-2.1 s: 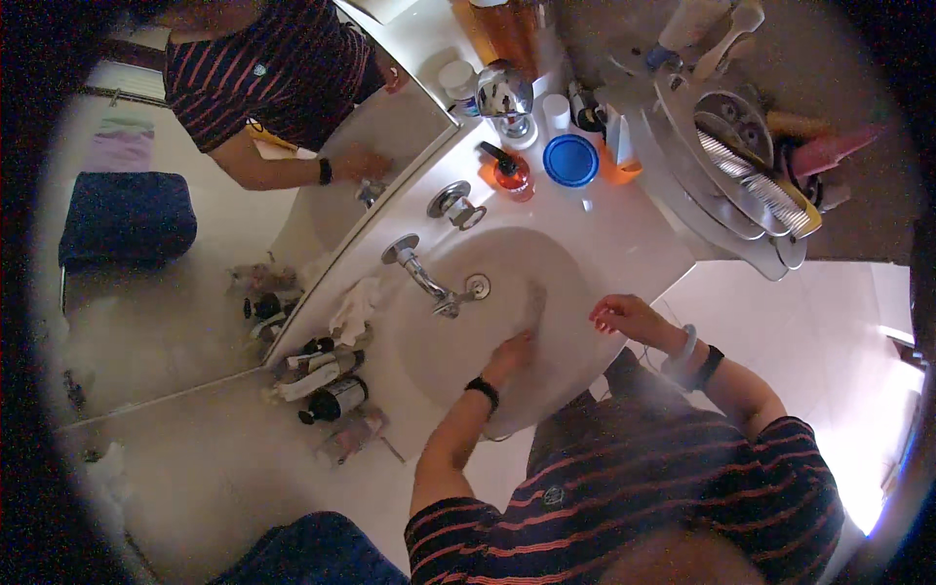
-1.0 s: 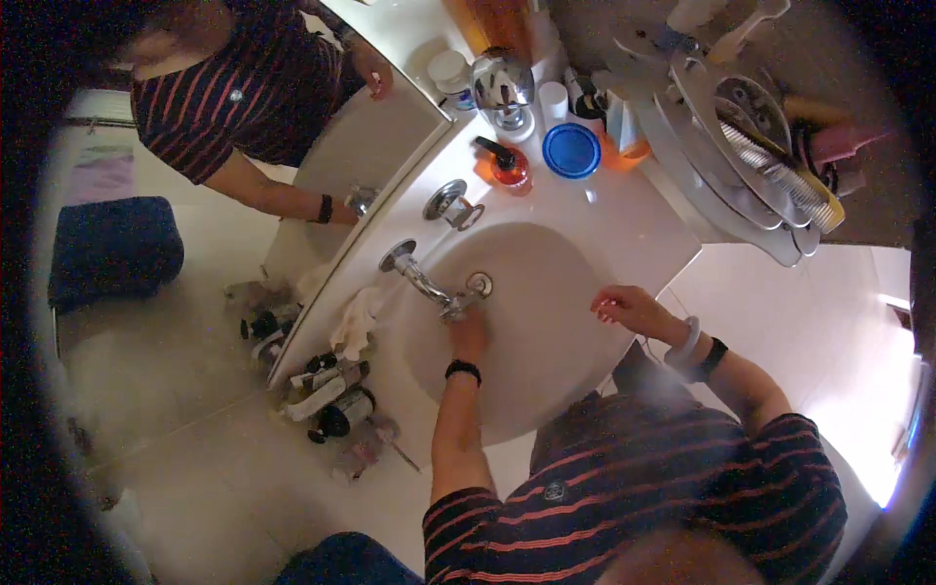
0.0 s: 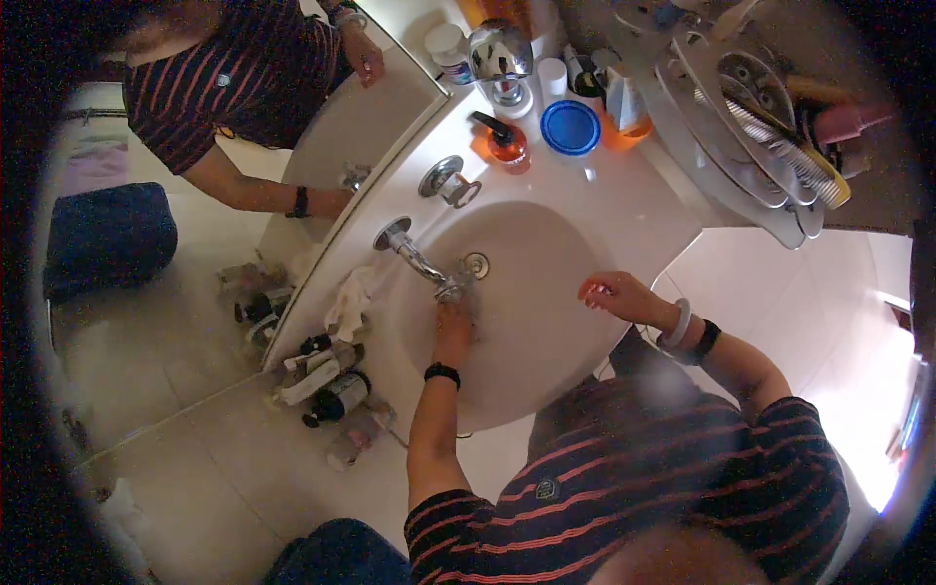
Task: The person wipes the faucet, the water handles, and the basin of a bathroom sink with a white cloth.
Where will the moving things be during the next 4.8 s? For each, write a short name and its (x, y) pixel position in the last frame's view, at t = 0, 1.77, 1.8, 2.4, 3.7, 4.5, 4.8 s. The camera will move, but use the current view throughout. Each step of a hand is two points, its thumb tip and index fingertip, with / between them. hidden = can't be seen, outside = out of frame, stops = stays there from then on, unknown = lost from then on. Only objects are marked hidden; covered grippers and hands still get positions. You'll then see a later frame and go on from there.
white cloth: (465, 304) (553, 235) (567, 248) (461, 308) (487, 296) (492, 290) (494, 284)
left hand: (466, 318)/(463, 306) (547, 231)/(538, 222) (560, 244)/(549, 232) (463, 312)/(461, 305) (464, 296)/(471, 278) (470, 285)/(482, 279) (467, 289)/(474, 282)
right hand: (588, 292)/(584, 296) (651, 265)/(644, 262) (652, 262)/(645, 259) (487, 270)/(480, 268) (505, 289)/(505, 282) (484, 275)/(481, 274) (489, 265)/(482, 269)

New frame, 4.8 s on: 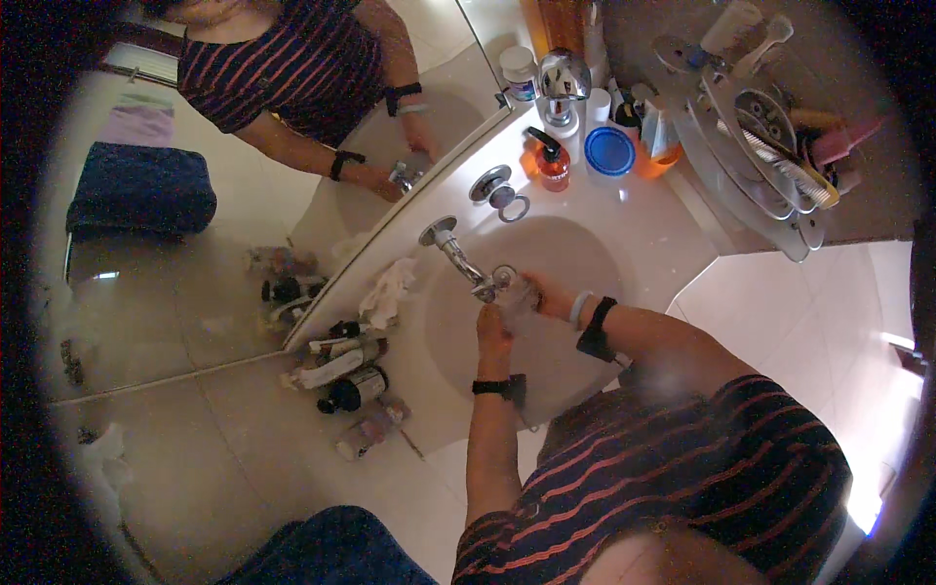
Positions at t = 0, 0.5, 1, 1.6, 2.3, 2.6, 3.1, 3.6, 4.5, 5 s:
white cloth: (516, 300) (512, 306) (516, 304) (490, 315) (501, 307) (505, 323) (516, 309) (535, 323) hidden hidden
left hand: (491, 303)/(497, 297) (527, 300)/(523, 303) (521, 303)/(515, 302) (498, 306)/(498, 305) (470, 299)/(482, 292) (494, 311)/(508, 304) (500, 306)/(512, 303) (518, 317)/(544, 309) (542, 324)/(539, 326) (554, 319)/(537, 310)
right hand: (513, 281)/(506, 284) (514, 307)/(513, 296) (514, 288)/(507, 291) (517, 342)/(502, 321) (513, 300)/(506, 293) (512, 328)/(509, 319) (512, 310)/(511, 276) (508, 312)/(501, 317) (512, 319)/(514, 312) (531, 312)/(531, 307)

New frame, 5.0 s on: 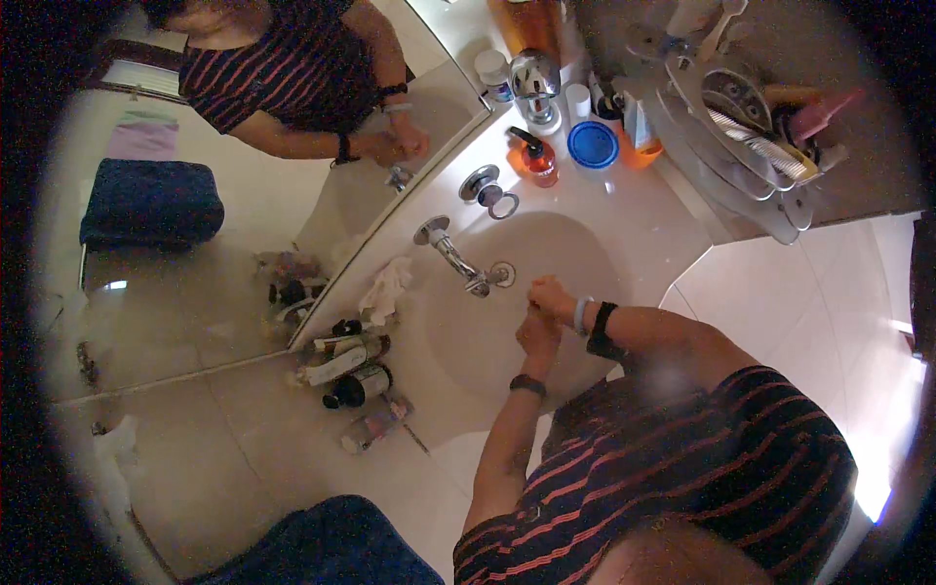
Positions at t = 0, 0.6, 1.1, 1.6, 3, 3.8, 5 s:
white cloth: hidden (510, 341) (512, 326) (531, 314) (606, 322) (634, 278) (499, 394)
left hand: (555, 310)/(539, 302) (530, 350)/(510, 322) (537, 342)/(515, 310) (524, 322)/(536, 310) (562, 310)/(548, 303) (593, 254)/(605, 240) (504, 368)/(490, 369)
right hand: (532, 303)/(532, 299) (501, 238)/(504, 243) (503, 246)/(509, 254) (535, 328)/(531, 284) (668, 312)/(656, 304) (650, 306)/(649, 277) (685, 306)/(678, 287)

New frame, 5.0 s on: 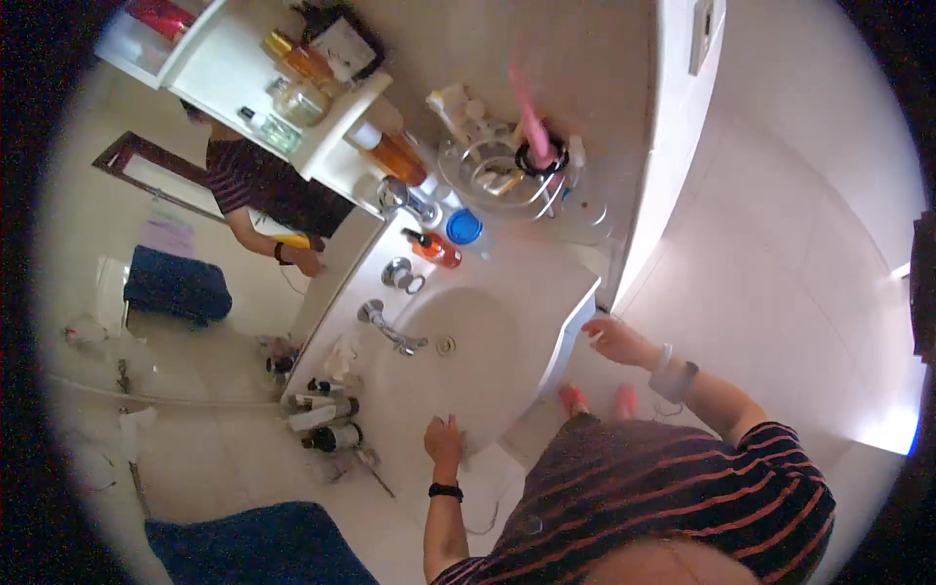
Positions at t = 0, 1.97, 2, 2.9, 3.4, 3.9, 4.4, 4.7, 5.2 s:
white cloth: (458, 433) (461, 204) (461, 201) (556, 225) (531, 265) (500, 229) (502, 229) (561, 236) (556, 316)
left hand: (460, 409)/(449, 412) (436, 185)/(423, 170) (440, 180)/(428, 162) (552, 219)/(535, 179) (510, 236)/(500, 214) (488, 207)/(479, 176) (494, 202)/(482, 173) (554, 237)/(536, 195) (542, 268)/(543, 250)
right hand: (604, 334)/(595, 319) (654, 337)/(650, 324) (654, 337)/(650, 324) (644, 344)/(640, 330) (645, 345)/(640, 333) (641, 343)/(637, 331) (642, 342)/(638, 328) (644, 341)/(639, 328) (652, 347)/(648, 333)

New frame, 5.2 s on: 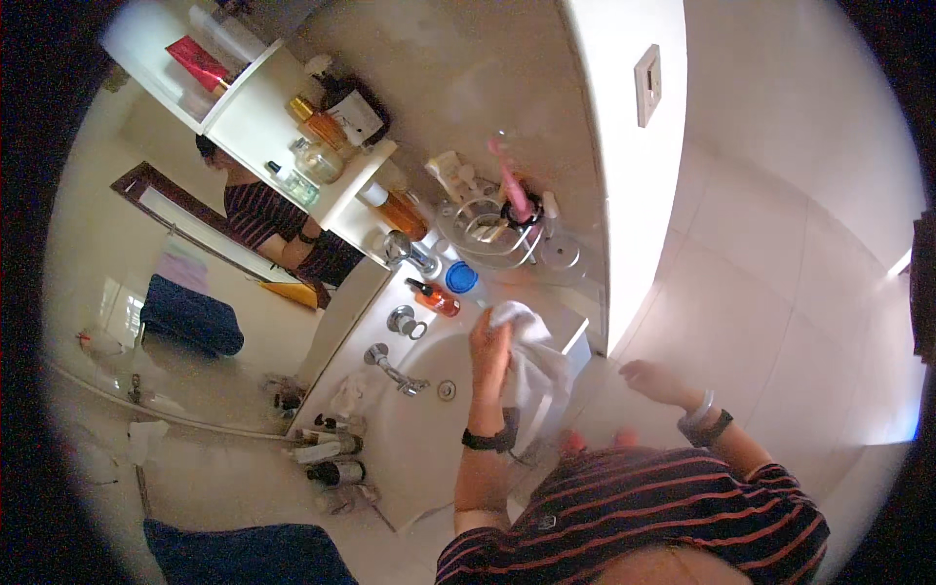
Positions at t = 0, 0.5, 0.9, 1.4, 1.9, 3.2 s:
white cloth: (532, 360) (600, 325) (608, 315) (485, 469) (403, 514) (620, 360)
left hand: (516, 318)/(517, 301) (570, 291)/(564, 271) (599, 308)/(593, 293) (480, 476)/(470, 460) (417, 512)/(403, 509) (623, 355)/(614, 351)
right hand: (629, 380)/(624, 369) (658, 391)/(651, 380) (648, 399)/(644, 388) (581, 423)/(571, 415) (556, 446)/(546, 436) (780, 417)/(777, 406)

